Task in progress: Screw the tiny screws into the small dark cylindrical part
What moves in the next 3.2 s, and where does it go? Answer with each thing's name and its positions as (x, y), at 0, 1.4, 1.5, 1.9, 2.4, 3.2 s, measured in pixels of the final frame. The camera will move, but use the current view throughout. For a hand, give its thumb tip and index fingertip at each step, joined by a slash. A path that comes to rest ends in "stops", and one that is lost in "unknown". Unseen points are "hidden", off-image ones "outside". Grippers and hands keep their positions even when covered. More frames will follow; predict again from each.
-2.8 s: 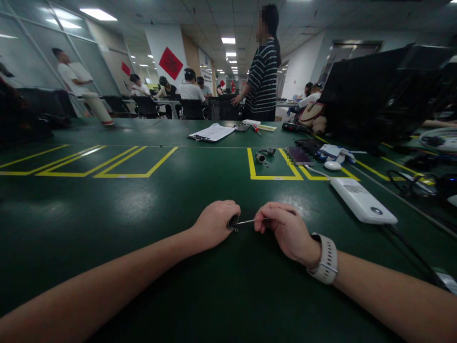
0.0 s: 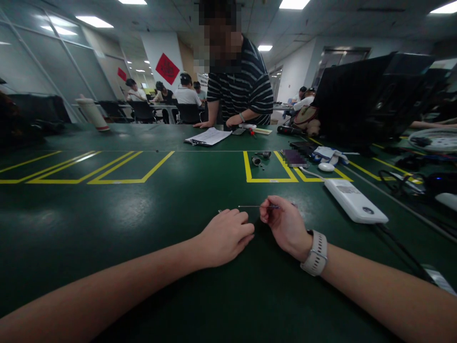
small dark cylindrical part: (256, 160) (253, 156) (253, 157) (243, 176) (231, 221) (230, 220)
purple-handled screwdriver: (264, 207) (265, 154) (265, 155) (255, 174) (246, 216) (299, 280)
left hand: (253, 240)/(248, 239) (202, 173)/(202, 167) (202, 173)/(202, 167) (216, 187)/(217, 180) (238, 229)/(237, 221) (233, 228)/(241, 217)
right hand: (268, 196)/(266, 206) (248, 156)/(250, 154) (248, 157)/(249, 155) (246, 185)/(246, 175) (239, 236)/(236, 223) (287, 310)/(269, 285)

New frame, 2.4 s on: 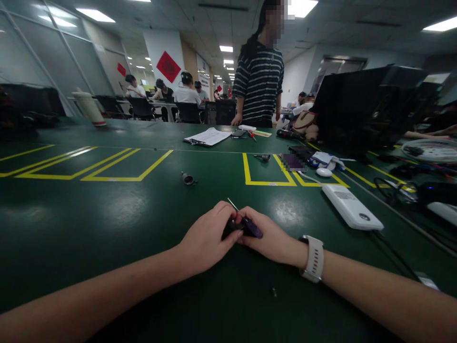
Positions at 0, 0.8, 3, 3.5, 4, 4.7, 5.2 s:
purple-handled screwdriver: (246, 220) (299, 287) (271, 276) (271, 276) (271, 276) (271, 275) (282, 222)
left hand: (239, 233)/(238, 225) (234, 232)/(242, 221) (241, 239)/(246, 223) (241, 236)/(247, 220) (239, 234)/(245, 218) (241, 235)/(248, 221) (228, 227)/(241, 215)
right hand: (240, 240)/(237, 227) (287, 319)/(271, 292) unknown

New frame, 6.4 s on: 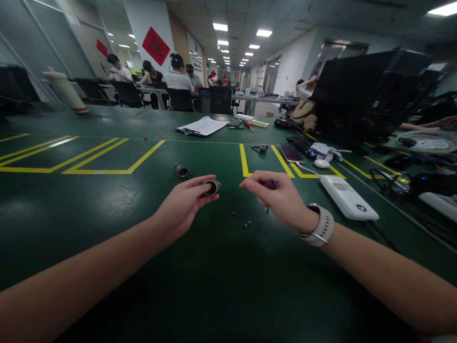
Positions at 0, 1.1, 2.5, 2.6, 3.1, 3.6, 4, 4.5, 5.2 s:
small dark cylindrical part: (212, 188) (220, 193) (220, 194) (220, 194) (219, 192) (220, 198) (220, 202) (221, 206) (213, 190)
purple-handled screwdriver: (271, 191) (273, 202) (264, 199) (262, 199) (261, 201) (258, 226) (251, 234) (248, 239) (267, 196)
tiny screw: (248, 222) (248, 222) (238, 207) (239, 206) (230, 190) hidden hidden hidden hidden
left hand: (213, 186)/(217, 177) (216, 192)/(221, 181) (217, 193)/(222, 183) (217, 193)/(222, 183) (219, 197)/(219, 182) (226, 201)/(223, 185) (227, 203)/(224, 188) (229, 205)/(226, 192) (218, 197)/(215, 182)
right hand: (246, 184)/(242, 193) (262, 181)/(267, 205) (260, 182)/(260, 201) (255, 184)/(259, 204) (255, 198)/(251, 208) (245, 224)/(242, 234) (239, 243)/(241, 256) (233, 260)/(247, 266) (257, 184)/(264, 200)

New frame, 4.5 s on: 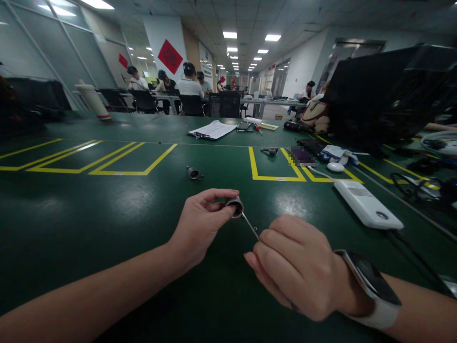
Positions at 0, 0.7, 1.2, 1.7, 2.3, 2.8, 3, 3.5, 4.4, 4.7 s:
small dark cylindrical part: (235, 208) (226, 192) (227, 185) (226, 196) (232, 203) (229, 206) (230, 206) (230, 206) (230, 190) (228, 191)
purple-handled screwdriver: (260, 242) (279, 200) (269, 206) (268, 217) (264, 236) (260, 245) (260, 243) (258, 242) (275, 206) (274, 212)
tiny screw: (244, 215) (244, 215) (243, 218) (243, 202) hidden hidden hidden hidden hidden hidden
left hand: (242, 206)/(239, 194) (231, 199)/(227, 183) (228, 192)/(230, 182) (230, 198)/(229, 186) (237, 205)/(237, 192) (236, 202)/(237, 194) (236, 203)/(237, 195) (236, 204)/(237, 196) (234, 196)/(232, 186) (231, 196)/(230, 186)
right hand: (249, 261)/(262, 269) (271, 186)/(279, 203) (260, 192)/(265, 209) (255, 215)/(258, 223) (247, 233)/(253, 239) (242, 242)/(251, 247) (242, 239)/(249, 245) (242, 239)/(248, 244) (263, 194)/(270, 207) (255, 206)/(266, 223)

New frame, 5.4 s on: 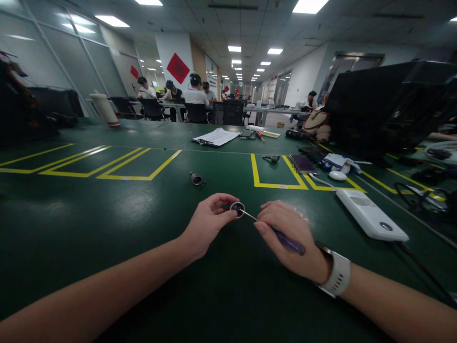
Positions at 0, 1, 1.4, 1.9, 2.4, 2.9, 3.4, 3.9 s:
purple-handled screwdriver: (273, 231) (266, 242) (263, 247) (260, 246) (262, 245) (262, 243) (261, 240) (266, 222)
right hand: (259, 228)/(256, 232) (250, 238)/(248, 241) (245, 242)/(247, 246) (246, 240)/(246, 243) (246, 240)/(247, 243) (246, 238)/(247, 242) (246, 235)/(247, 239) (254, 219)/(253, 223)

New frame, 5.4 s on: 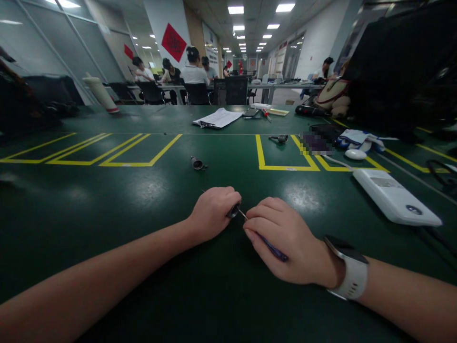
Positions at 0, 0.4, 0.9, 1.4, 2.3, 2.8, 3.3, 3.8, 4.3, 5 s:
small dark cylindrical part: (233, 211) (231, 211) (239, 202) stops
purple-handled screwdriver: (262, 237) (264, 209) (281, 209) (272, 205) (275, 203) (278, 208) (272, 203) (272, 203) (271, 202) (276, 201)
left hand: (233, 206)/(236, 210) (236, 207)/(236, 211) (241, 200)/(243, 205) stops
right hand: (251, 235)/(245, 241) (263, 201)/(254, 213) (265, 204)/(260, 216) (268, 195)/(261, 205) (272, 193)/(265, 204) (268, 201)/(256, 209) (270, 192)/(262, 203) (267, 192)/(261, 205) (270, 191)/(262, 199) (272, 192)/(266, 205)

